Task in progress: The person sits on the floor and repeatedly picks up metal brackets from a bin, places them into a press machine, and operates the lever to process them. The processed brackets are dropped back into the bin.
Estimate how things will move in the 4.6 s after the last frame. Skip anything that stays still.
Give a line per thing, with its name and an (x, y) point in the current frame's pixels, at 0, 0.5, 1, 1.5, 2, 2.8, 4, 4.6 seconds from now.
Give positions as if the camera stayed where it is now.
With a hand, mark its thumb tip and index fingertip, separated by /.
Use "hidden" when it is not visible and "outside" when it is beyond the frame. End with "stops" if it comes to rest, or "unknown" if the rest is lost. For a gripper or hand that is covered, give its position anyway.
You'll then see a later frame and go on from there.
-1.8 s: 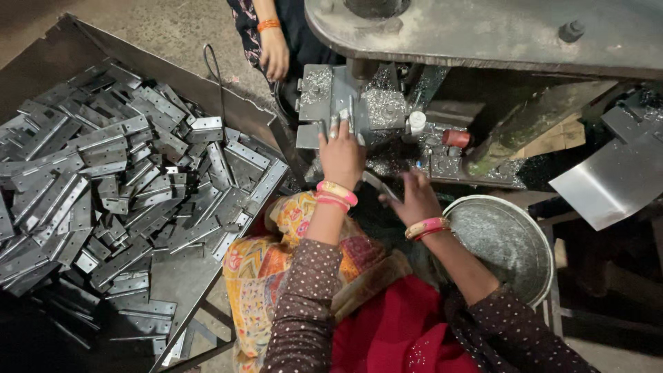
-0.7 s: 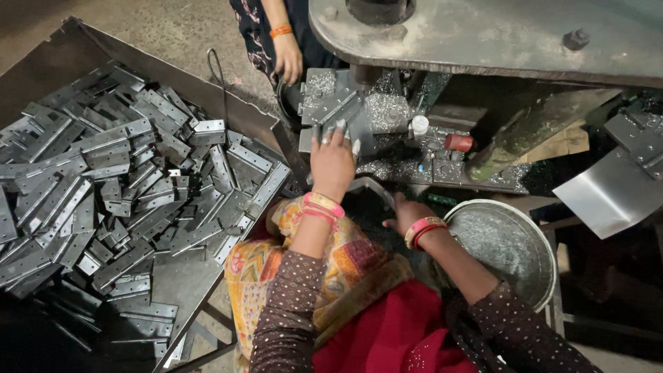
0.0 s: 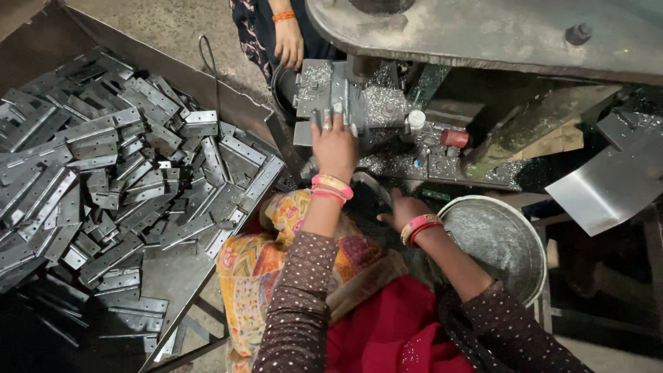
bent metal press lever: (371, 183) (372, 181) (371, 189) (372, 193) (373, 194) (390, 166) (368, 178) (364, 179)
metal hinge bracket: (186, 231) (186, 231) (186, 231) (186, 231) (186, 231) (173, 222) (302, 112) (330, 124)
left hand: (352, 130)/(344, 130) (348, 131)/(341, 129) (347, 135)/(343, 134) (354, 135)/(349, 135) (348, 118)/(346, 119) (192, 228)/(194, 217) (295, 134)/(298, 121) (311, 144)/(308, 133)
right hand: (383, 218)/(397, 201) (378, 214)/(393, 195) (379, 224)/(392, 209) (377, 224)/(391, 212) (378, 225)/(392, 211) (410, 201)/(428, 185) (379, 211)/(396, 198) (375, 213)/(392, 202)

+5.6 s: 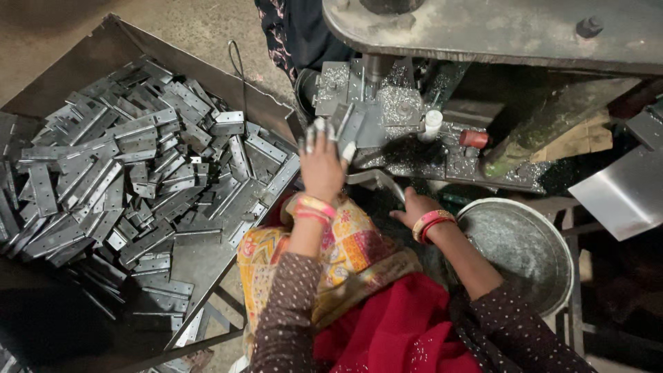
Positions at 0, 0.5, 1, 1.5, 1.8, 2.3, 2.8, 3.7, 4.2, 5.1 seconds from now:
metal hinge bracket: (347, 122) (364, 111) (363, 109) (362, 104) (365, 93) (362, 85) (369, 103) (358, 114) (364, 112) (359, 101)
left hand: (346, 153)/(331, 129) (370, 141)/(359, 133) (366, 141)/(358, 134) (366, 139)/(359, 135) (370, 127)/(366, 124) (362, 117)/(361, 118) (367, 137)/(364, 136) (360, 130)/(354, 119) (372, 146)/(364, 140) (369, 142)/(361, 136)
right hand: (393, 213)/(412, 200) (396, 213)/(412, 198) (395, 211)/(412, 196) (394, 219)/(411, 204) (395, 219)/(411, 211) (396, 217)/(413, 206) (396, 195)/(413, 184) (404, 181)/(425, 164) (395, 195)/(416, 176) (393, 226)/(408, 213)

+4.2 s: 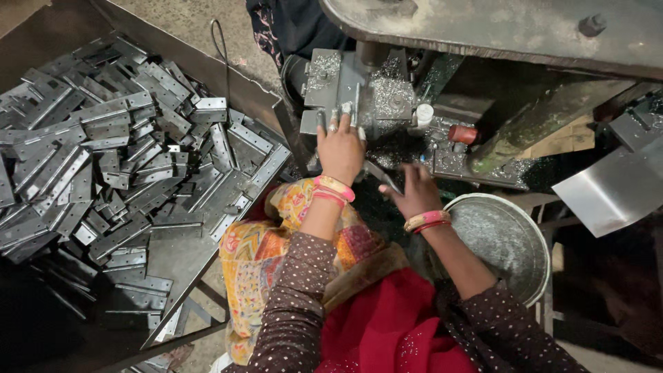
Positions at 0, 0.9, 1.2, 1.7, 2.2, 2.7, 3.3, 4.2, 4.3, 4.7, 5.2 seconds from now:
bent metal press lever: (377, 173) (373, 182) (377, 173) (377, 175) (385, 181) (397, 173) (396, 180) (372, 171) (374, 170) (375, 184) (375, 174)
metal hinge bracket: (354, 104) (350, 92) (353, 85) (352, 80) (350, 109) hidden hidden hidden hidden hidden hidden
metal hinge bracket: (221, 146) (221, 146) (221, 146) (221, 146) (221, 146) (224, 143) (235, 147) (338, 127) (349, 123) (354, 102) (353, 93)
left hand: (361, 139)/(353, 132) (357, 135)/(349, 128) (358, 123)/(355, 119) (358, 117)/(354, 117) (353, 126)/(352, 121) (235, 148)/(223, 143) (239, 154)/(222, 146) (345, 161)/(330, 143) (354, 160)/(342, 150) (357, 135)/(348, 125) (356, 125)/(349, 122)
right hand: (383, 190)/(404, 170) (379, 220)/(394, 207) (382, 207)/(399, 192) (380, 209)/(397, 195) (387, 215)/(399, 200) (411, 211)/(433, 199) (401, 210)/(420, 196) (379, 207)/(398, 192) (378, 205)/(399, 189) (382, 216)/(397, 205) (382, 206)/(398, 191)

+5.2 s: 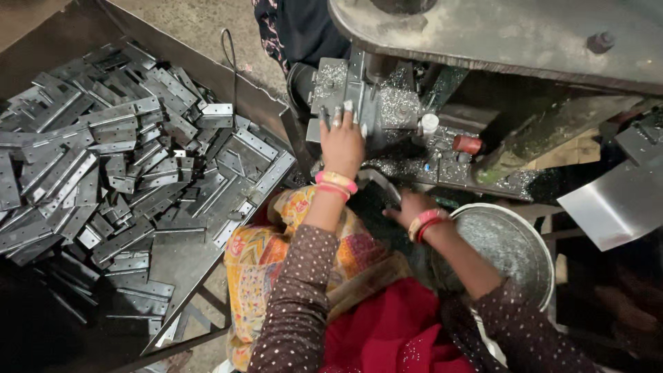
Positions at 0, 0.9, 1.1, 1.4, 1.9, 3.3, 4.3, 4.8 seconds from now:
metal hinge bracket: (358, 102) (360, 90) (359, 86) (357, 81) (361, 145) (358, 112) (360, 91) (358, 91)
left hand: (361, 133)/(354, 130) (365, 138)/(361, 136) (359, 122)/(357, 120) (356, 114)/(354, 117) (361, 174)/(357, 162) (360, 145)/(353, 135) (366, 125)/(361, 124) (361, 125)/(359, 122)
right hand: (385, 214)/(401, 199) (384, 226)/(400, 214) (388, 216)/(403, 203) (383, 229)/(397, 222) (394, 183)/(413, 169) (382, 224)/(397, 211) (384, 217)/(400, 201) (384, 216)/(402, 201)

